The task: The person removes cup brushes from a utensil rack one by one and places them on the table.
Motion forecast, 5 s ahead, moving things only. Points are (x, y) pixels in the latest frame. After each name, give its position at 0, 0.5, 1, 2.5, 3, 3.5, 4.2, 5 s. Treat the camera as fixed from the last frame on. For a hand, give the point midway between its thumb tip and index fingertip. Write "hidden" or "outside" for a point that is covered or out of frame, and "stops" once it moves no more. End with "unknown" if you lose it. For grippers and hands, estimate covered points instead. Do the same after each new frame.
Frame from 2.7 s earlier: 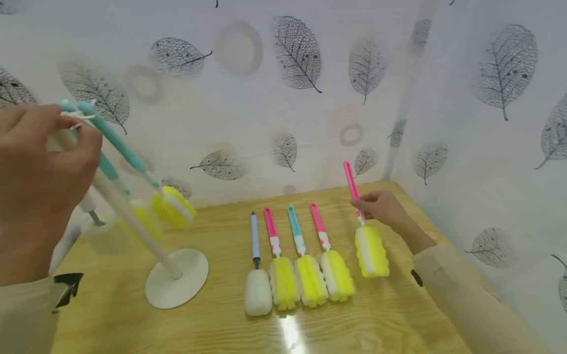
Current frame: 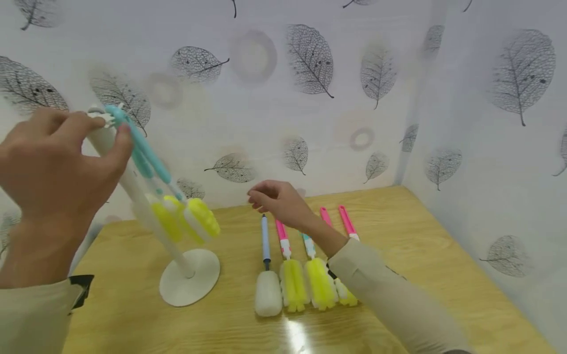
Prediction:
teal-handled yellow sponge brush: (168, 183) (168, 183) (163, 180) (344, 154) (392, 206) (389, 238) (383, 245) (383, 245)
right hand: (249, 196) (168, 177) (157, 175) (340, 141) (385, 185) (381, 222) (375, 235) (377, 226)

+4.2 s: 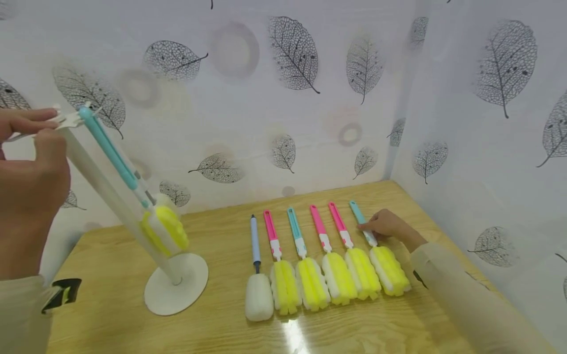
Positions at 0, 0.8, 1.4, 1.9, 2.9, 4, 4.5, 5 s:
teal-handled yellow sponge brush: (137, 190) (137, 190) (137, 190) (137, 190) (132, 187) (351, 164) (407, 209) (396, 236)
left hand: (35, 117) (46, 111) (42, 113) (52, 115) (64, 113) (63, 116) unknown
right hand: (365, 232) (366, 222) (301, 198) (178, 197) (124, 175) (345, 145) (397, 186) (384, 223)

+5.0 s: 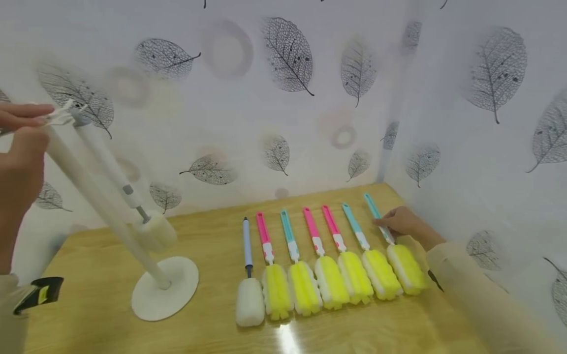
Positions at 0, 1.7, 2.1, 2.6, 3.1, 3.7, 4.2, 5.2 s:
white-handled white sponge brush: (127, 188) (127, 188) (127, 188) (127, 188) (134, 183) (183, 194) (211, 248) (226, 269)
right hand: (378, 227) (366, 204) (248, 188) (120, 184) (123, 181) (172, 180) (204, 232) (225, 251)

